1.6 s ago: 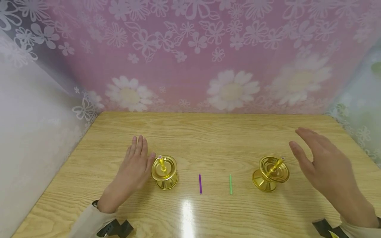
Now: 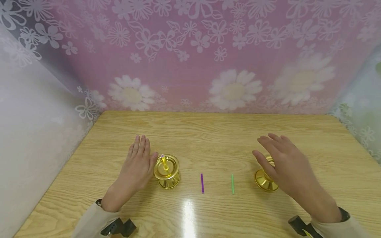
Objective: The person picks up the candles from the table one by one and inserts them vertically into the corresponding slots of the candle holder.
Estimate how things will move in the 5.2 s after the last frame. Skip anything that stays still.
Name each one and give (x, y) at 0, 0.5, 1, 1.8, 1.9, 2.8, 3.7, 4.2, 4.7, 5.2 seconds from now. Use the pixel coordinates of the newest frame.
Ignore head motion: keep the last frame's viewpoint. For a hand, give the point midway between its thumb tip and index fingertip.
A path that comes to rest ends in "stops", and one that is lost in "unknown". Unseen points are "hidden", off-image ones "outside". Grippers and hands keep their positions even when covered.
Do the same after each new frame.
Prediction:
purple candle: (202, 183) (202, 183) (202, 183) (202, 183) (202, 183) hidden hidden (191, 160) (186, 151) (173, 145)
right hand: (258, 146) (242, 147) (227, 151) (215, 164) (214, 166) (208, 178) (209, 176) (202, 163) (191, 153) (176, 147)

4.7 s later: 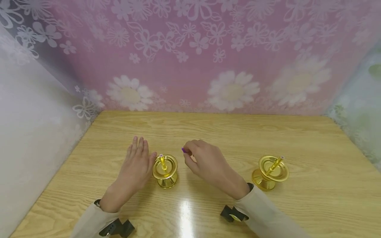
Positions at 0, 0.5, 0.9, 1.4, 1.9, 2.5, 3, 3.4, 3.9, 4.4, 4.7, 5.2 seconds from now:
purple candle: (185, 151) (171, 146) (167, 147) (163, 148) (162, 149) (161, 149) (161, 149) (161, 149) (161, 149) (161, 149) (161, 149) (162, 147)
right hand: (189, 154) (175, 148) (170, 147) (166, 148) (165, 150) (164, 149) (165, 150) (166, 150) stops

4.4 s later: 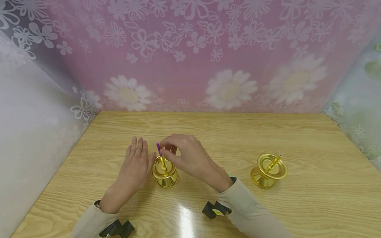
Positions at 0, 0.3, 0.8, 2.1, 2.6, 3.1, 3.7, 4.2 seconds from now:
right hand: (164, 151) (164, 151) (166, 150) (218, 145) (227, 148) (232, 148) (242, 146) (252, 144)

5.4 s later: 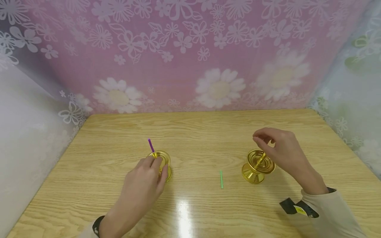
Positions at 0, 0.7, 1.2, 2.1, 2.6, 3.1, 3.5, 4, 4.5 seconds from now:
left hand: (168, 166) (186, 167) (197, 171) (212, 174) (219, 177) (220, 177) (220, 176) (218, 177) (221, 176)
right hand: (257, 139) (261, 138) (264, 138) (267, 140) (268, 140) (268, 139) (268, 134) (271, 137) (270, 139)

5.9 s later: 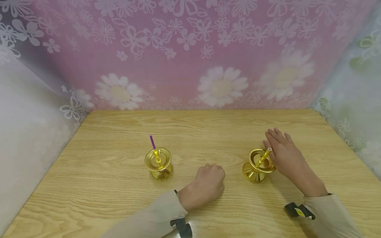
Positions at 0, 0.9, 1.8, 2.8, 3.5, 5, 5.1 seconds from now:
green candle: hidden hidden hidden (235, 164) (240, 160) (256, 153) (256, 153)
left hand: (220, 180) (224, 177) (227, 170) (232, 167) (240, 162) (256, 157) (257, 156)

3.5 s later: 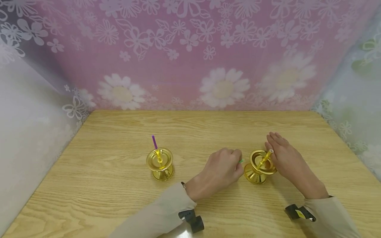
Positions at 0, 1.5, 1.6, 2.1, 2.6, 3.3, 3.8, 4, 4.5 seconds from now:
green candle: (242, 161) (258, 155) (258, 154) (262, 152) (275, 145) (277, 141) stops
left hand: (241, 163) (258, 158) (259, 157) (266, 152) (278, 145) (280, 142) stops
right hand: (270, 140) (270, 142) (270, 142) (271, 143) (271, 148) stops

